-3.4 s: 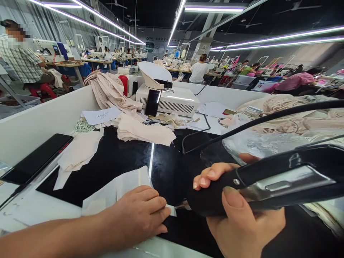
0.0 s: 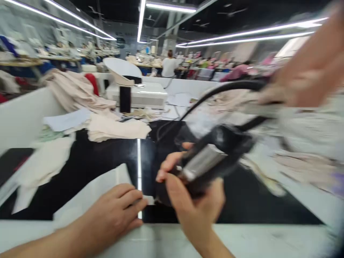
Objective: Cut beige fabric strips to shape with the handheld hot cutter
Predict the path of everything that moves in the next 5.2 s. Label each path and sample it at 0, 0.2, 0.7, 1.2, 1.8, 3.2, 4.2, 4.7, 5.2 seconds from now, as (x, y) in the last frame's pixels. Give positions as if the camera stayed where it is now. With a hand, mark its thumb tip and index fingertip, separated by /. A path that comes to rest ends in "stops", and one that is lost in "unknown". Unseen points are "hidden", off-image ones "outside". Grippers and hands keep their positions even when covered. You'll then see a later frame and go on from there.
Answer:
black handheld hot cutter: (203, 163) (202, 162) (194, 162) (187, 162) (177, 157) (192, 171) (200, 166) (195, 148) (205, 138)
pale beige fabric piece with curved edge: (99, 192) (101, 189) (105, 190) (109, 190) (110, 190) (109, 190) hidden hidden (138, 208)
right hand: (157, 169)/(182, 156) (164, 163)/(186, 144) unknown

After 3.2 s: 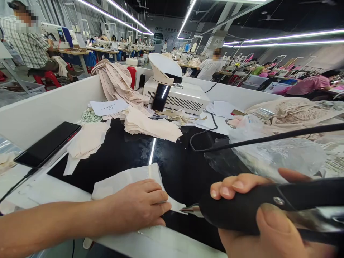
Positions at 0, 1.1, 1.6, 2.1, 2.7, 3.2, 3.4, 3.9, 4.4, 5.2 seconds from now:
black handheld hot cutter: (277, 210) (287, 206) (267, 177) (287, 169) (302, 181) (282, 176) (274, 173) (283, 174) (271, 173) (306, 198)
pale beige fabric piece with curved edge: (134, 183) hidden hidden (161, 212) (161, 207) (157, 210) stops
right hand: (245, 187)/(273, 170) (227, 184)/(265, 183) (231, 171)/(251, 171) (236, 160)/(256, 164) (246, 166)/(264, 170) (234, 164)/(250, 163) (225, 165)/(242, 165) (233, 164)/(243, 162) (227, 165)/(237, 164) (251, 188)/(251, 176)

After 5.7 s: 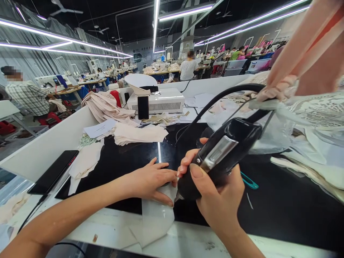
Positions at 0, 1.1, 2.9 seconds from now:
black handheld hot cutter: (219, 156) (218, 161) (202, 144)
pale beige fabric piece with curved edge: (158, 211) (165, 203) (155, 205)
left hand: (173, 207)/(177, 189) (160, 202)/(162, 203) (159, 184)/(164, 185)
right hand: (187, 159)/(197, 149) (189, 157)/(204, 147) (188, 136)/(200, 123)

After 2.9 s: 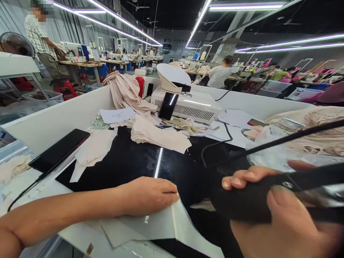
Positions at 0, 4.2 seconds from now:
black handheld hot cutter: (282, 197) (259, 190)
pale beige fabric piece with curved edge: (159, 222) (161, 207)
left hand: (168, 199)/(172, 202) (148, 190)/(166, 195)
right hand: (257, 175)/(282, 162) (223, 184)/(237, 183)

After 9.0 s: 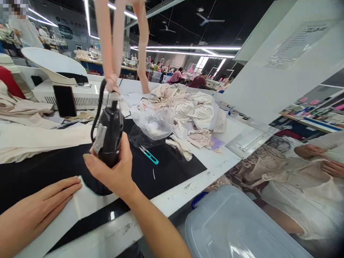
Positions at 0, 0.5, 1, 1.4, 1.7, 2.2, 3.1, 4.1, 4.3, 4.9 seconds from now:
black handheld hot cutter: (107, 142) (122, 133) (125, 146) (128, 143) (106, 129) (102, 130) (131, 141) (117, 134) (103, 132) (104, 132)
pale beige fabric piece with curved edge: hidden (75, 213) (76, 213) (75, 213) (76, 214) (76, 217) (68, 217) (75, 217) stops
right hand: (65, 153)/(102, 145) (96, 141)/(114, 128) (96, 153)/(116, 137) (100, 150)/(119, 136) (80, 131)/(102, 124) (76, 134)/(99, 125) (102, 145)/(121, 132) (87, 139)/(111, 126) (74, 136)/(99, 126) (76, 139)/(99, 126)

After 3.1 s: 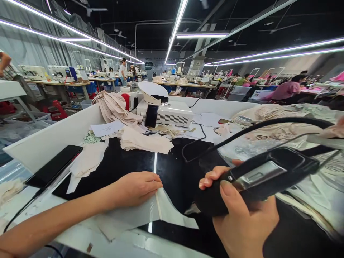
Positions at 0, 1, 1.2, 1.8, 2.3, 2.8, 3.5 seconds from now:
black handheld hot cutter: (255, 181) (232, 165) (209, 156) (211, 157) (212, 161) (244, 190) (263, 190)
left hand: (156, 190)/(162, 189) (158, 200)/(161, 200) (158, 200)/(161, 200) (158, 199)/(161, 200) (156, 199)/(163, 199) (144, 194)/(159, 203) (158, 203)/(164, 205)
right hand: (213, 170)/(229, 163) (198, 159)/(215, 152) (183, 151)/(198, 148) (182, 154)/(199, 148) (187, 157)/(201, 152) (207, 181)/(223, 184) (218, 179)/(238, 172)

